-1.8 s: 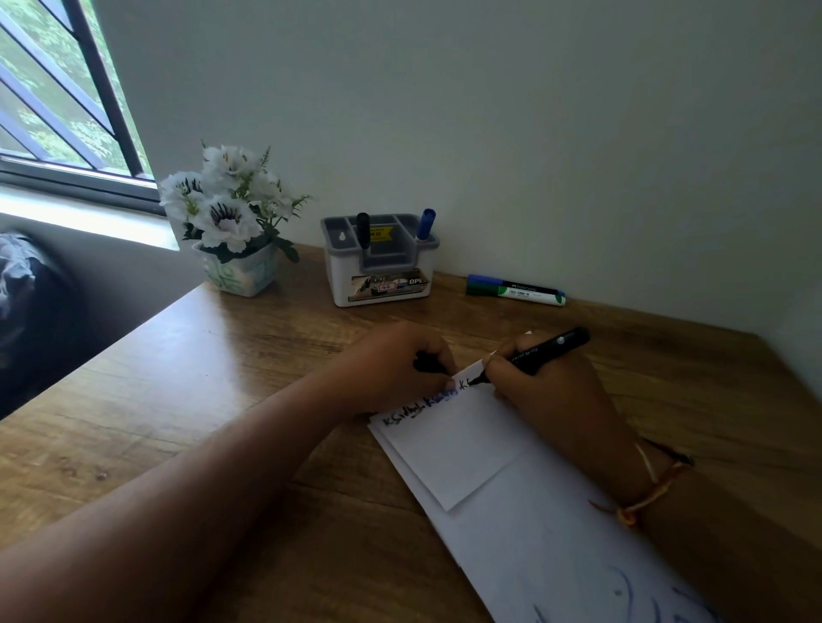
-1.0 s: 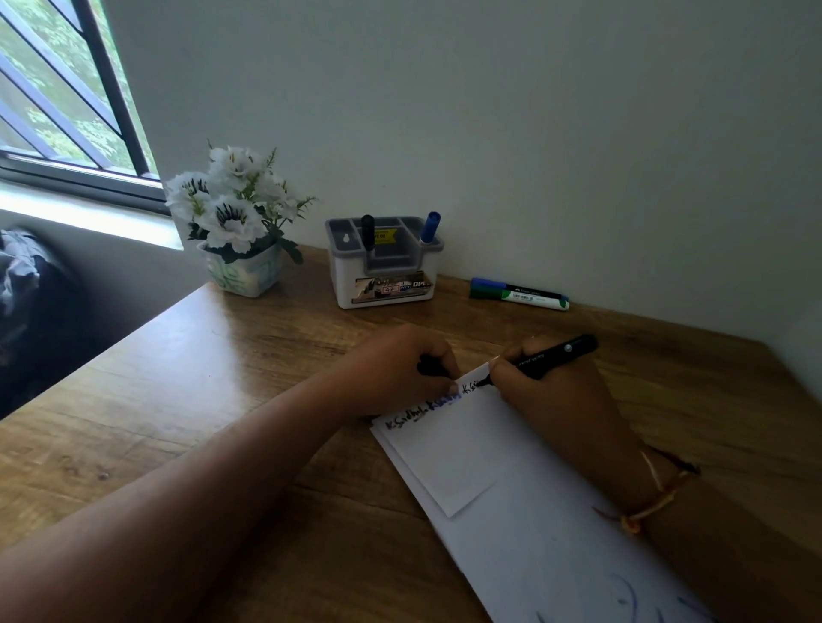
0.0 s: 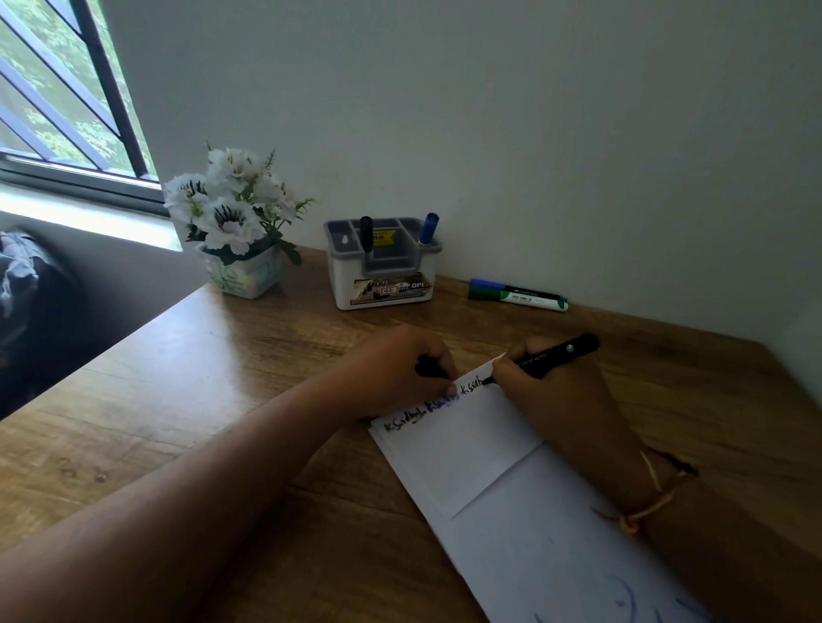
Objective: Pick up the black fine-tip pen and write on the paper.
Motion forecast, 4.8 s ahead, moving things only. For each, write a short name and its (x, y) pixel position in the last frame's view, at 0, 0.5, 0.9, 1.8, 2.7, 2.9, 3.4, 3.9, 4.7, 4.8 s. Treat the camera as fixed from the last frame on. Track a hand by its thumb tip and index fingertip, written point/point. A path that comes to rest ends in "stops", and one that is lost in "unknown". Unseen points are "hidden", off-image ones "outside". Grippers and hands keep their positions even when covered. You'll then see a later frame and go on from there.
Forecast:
black marker pen: (542, 361) (544, 359) (542, 363) (564, 330) (554, 330) (546, 337) (548, 337) (523, 287) (450, 219) (446, 217)
black marker cap: (430, 367) (430, 368) (431, 368) (439, 332) (487, 336) (485, 338) (478, 341) (482, 323) hidden hidden
left hand: (456, 388)/(462, 381) (455, 387)/(462, 381) (454, 387)/(462, 380) (452, 350)/(454, 285) (470, 346)/(471, 337) (464, 335)/(467, 340) (470, 325)/(479, 343) (479, 343)/(493, 324) (428, 308)/(422, 280) (429, 310)/(425, 280)
right hand: (504, 366)/(498, 367) (504, 360)/(499, 361) (503, 369)/(503, 375) (520, 308)/(513, 321) (527, 303)/(497, 328) (516, 316)/(490, 328) (502, 335)/(484, 325) (494, 318)/(485, 301) (466, 211)/(457, 195) (461, 209)/(445, 192)

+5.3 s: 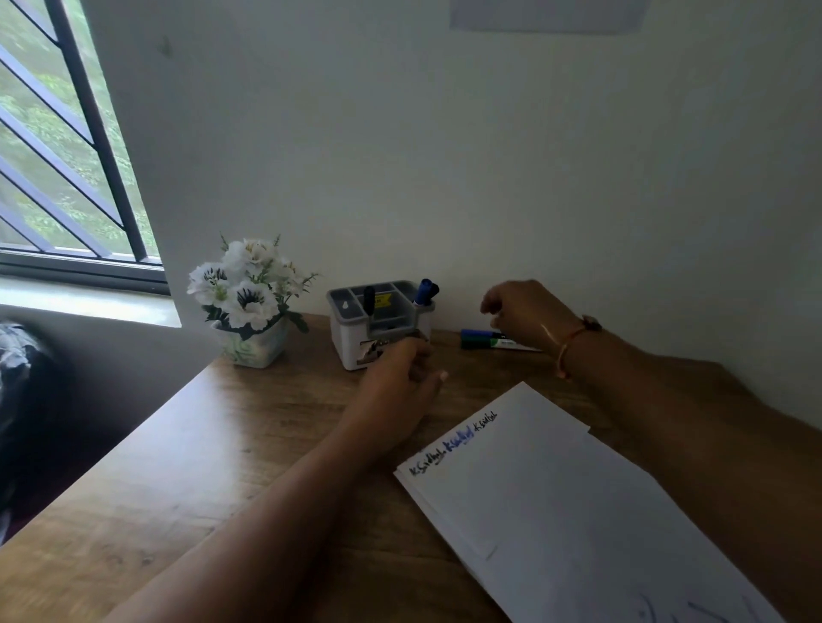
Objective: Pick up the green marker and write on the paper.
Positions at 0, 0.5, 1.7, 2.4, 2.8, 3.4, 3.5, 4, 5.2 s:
white and green marker: (503, 344) (498, 355) (491, 397) (485, 390) (512, 383) (550, 341) (548, 345) (543, 362) (537, 379)
green marker cap: (475, 343) (478, 355) hidden hidden (462, 366) (439, 386) (442, 401) (442, 421) (439, 424)
left hand: (444, 373)/(434, 343) (445, 377)/(436, 348) (489, 383)/(478, 383) (483, 373)/(475, 380) (459, 363)/(451, 361) (452, 391)/(462, 394) (468, 402)/(467, 404) (483, 440)/(489, 406) (480, 439)/(487, 408)
right hand: (498, 327)/(488, 313) (502, 353)/(499, 345) (481, 397)/(473, 398) (485, 387)/(468, 383) (510, 375)/(497, 353) (525, 354)/(512, 365) (527, 357)/(510, 369) (518, 381)/(509, 390) (513, 399)/(516, 402)

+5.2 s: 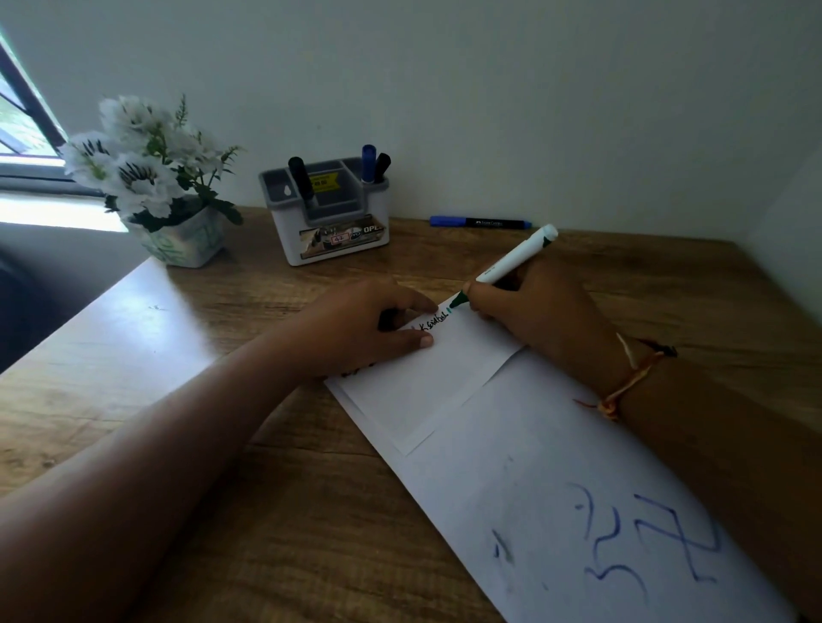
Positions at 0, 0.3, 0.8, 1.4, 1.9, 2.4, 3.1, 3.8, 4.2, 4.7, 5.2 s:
white and green marker: (506, 265) (508, 264) (512, 262) (514, 260) (517, 259) (520, 261) (525, 258) (537, 249) (545, 219) (505, 224) (485, 246)
green marker cap: (388, 319) (388, 319) (389, 319) (389, 320) (389, 320) (389, 320) (390, 320) (390, 319) (383, 265) (397, 266) (413, 272)
left hand: (430, 332)/(442, 299) (430, 330)/(444, 297) (431, 332)/(442, 298) (430, 332)/(443, 298) (430, 332)/(443, 298) (430, 330)/(443, 296) (430, 330)/(444, 294) (432, 334)/(439, 296) (397, 281)/(395, 221) (408, 283)/(395, 205) (410, 287)/(413, 235)
right hand: (469, 287)/(475, 291) (470, 288)/(481, 293) (474, 288)/(483, 295) (478, 282)/(487, 291) (480, 280)/(488, 291) (481, 280)/(489, 289) (490, 273)/(494, 290) (499, 259)/(502, 271) (492, 226)/(494, 227) (455, 233)/(455, 233) (457, 235)/(448, 247)

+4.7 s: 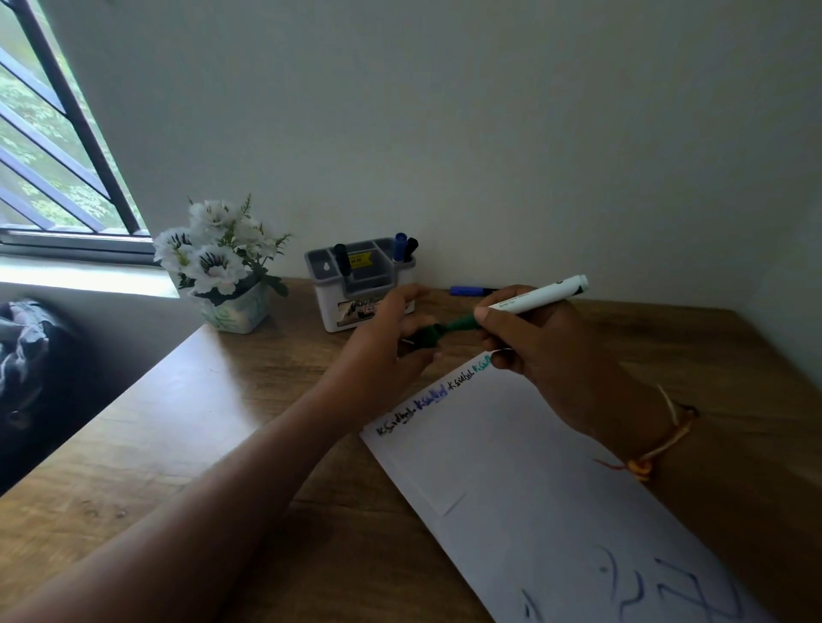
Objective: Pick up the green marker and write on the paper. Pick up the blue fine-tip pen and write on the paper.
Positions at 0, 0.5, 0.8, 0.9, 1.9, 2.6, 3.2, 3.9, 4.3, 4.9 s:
white and green marker: (520, 303) (503, 321) (502, 321) (504, 319) (407, 231) (396, 237) stops
green marker cap: (425, 337) (440, 342) (442, 342) (443, 343) (433, 213) (397, 230) stops
black and blue fine-tip pen: (491, 292) (491, 292) (491, 292) (491, 292) (491, 292) (491, 292) (489, 291) (472, 287) (473, 342) (494, 324)
blue pen cap: (466, 290) (466, 290) (466, 290) (466, 290) (466, 290) (466, 290) (469, 290) (444, 279) (435, 331) (417, 321)
left hand: (436, 352)/(424, 285) (437, 356)/(440, 311) (439, 356)/(445, 321) (442, 355)/(451, 317) (408, 323)/(381, 277) (413, 325)/(386, 280) (418, 335)/(400, 293) (426, 319)/(404, 276) (449, 330)/(444, 339) (422, 325)/(418, 320)
right hand: (478, 313)/(478, 312) (479, 313)/(471, 322) (474, 321)/(474, 340) (476, 321)/(474, 335) (423, 222)/(422, 206) (450, 241)/(445, 218) (499, 300)/(498, 290) (466, 296)/(463, 291) (451, 344)/(437, 325) (507, 316)/(484, 303)

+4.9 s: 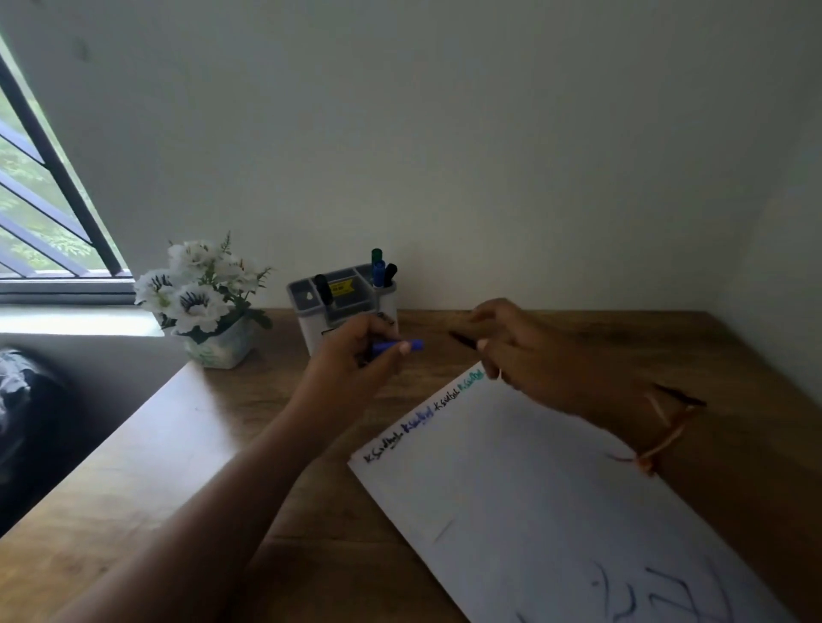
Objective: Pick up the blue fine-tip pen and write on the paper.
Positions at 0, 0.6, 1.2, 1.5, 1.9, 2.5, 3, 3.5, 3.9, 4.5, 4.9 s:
black and blue fine-tip pen: (473, 343) (512, 278) (444, 412) (453, 421) (446, 430) (445, 428) (447, 427) (451, 423) (453, 421) (457, 415) (459, 415)
blue pen cap: (398, 346) (394, 365) (380, 399) (369, 420) stops
left hand: (403, 349)/(398, 344) (400, 365)/(416, 357) (395, 418)/(401, 407) (384, 453)/(399, 429) (380, 455)/(399, 428) stops
right hand: (484, 335)/(461, 324) (498, 299)/(485, 309) (394, 443)/(388, 438) (405, 460)/(412, 427) (400, 458)/(392, 437) (396, 459)/(387, 457) (399, 456)/(394, 457) (404, 453)/(396, 453) (404, 449)/(396, 446) (412, 443)/(408, 439) (414, 443)/(409, 439)

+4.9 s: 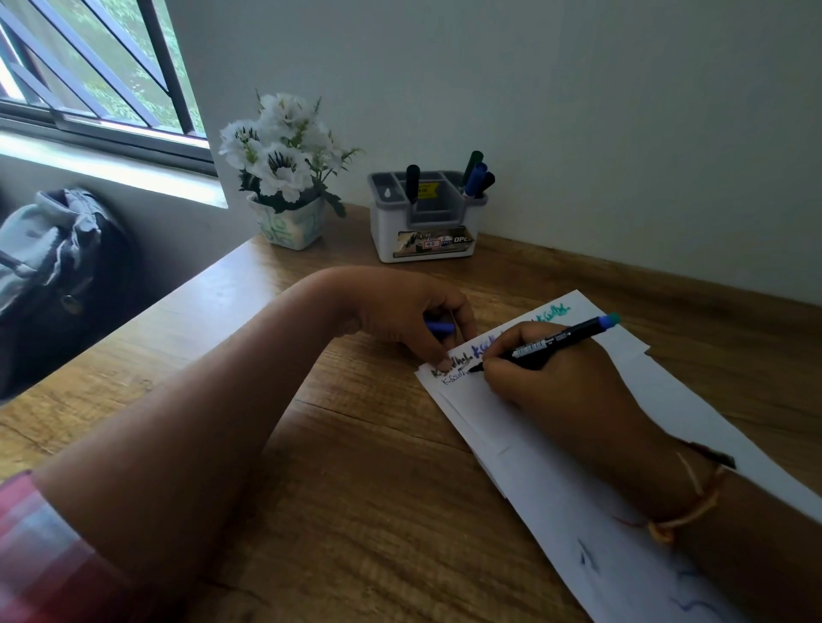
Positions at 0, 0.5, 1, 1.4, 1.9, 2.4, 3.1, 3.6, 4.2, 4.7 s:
black and blue fine-tip pen: (546, 344) (549, 343) (590, 312) (617, 281) (604, 288) (566, 280) (529, 274) (519, 274) (509, 87) (480, 153)
blue pen cap: (441, 328) (440, 327) (446, 308) (481, 276) (491, 284) (500, 278) (480, 248) (479, 221) (542, 43) hidden
left hand: (449, 366)/(474, 340) (449, 365)/(475, 340) (457, 345)/(476, 307) (477, 299)/(490, 241) (488, 308)/(507, 247) (494, 298)/(501, 242) (476, 272)/(478, 214) (486, 248)/(465, 184) (459, 248)/(439, 189) (454, 234)/(435, 183)
right hand: (488, 361)/(484, 356) (491, 362)/(488, 354) (535, 307)/(522, 312) (570, 271)/(552, 270) (557, 278)/(545, 276) (574, 257)/(544, 272) (550, 278)/(528, 265) (494, 238)/(492, 239) (513, 70)/(541, 41) (479, 137)/(485, 124)

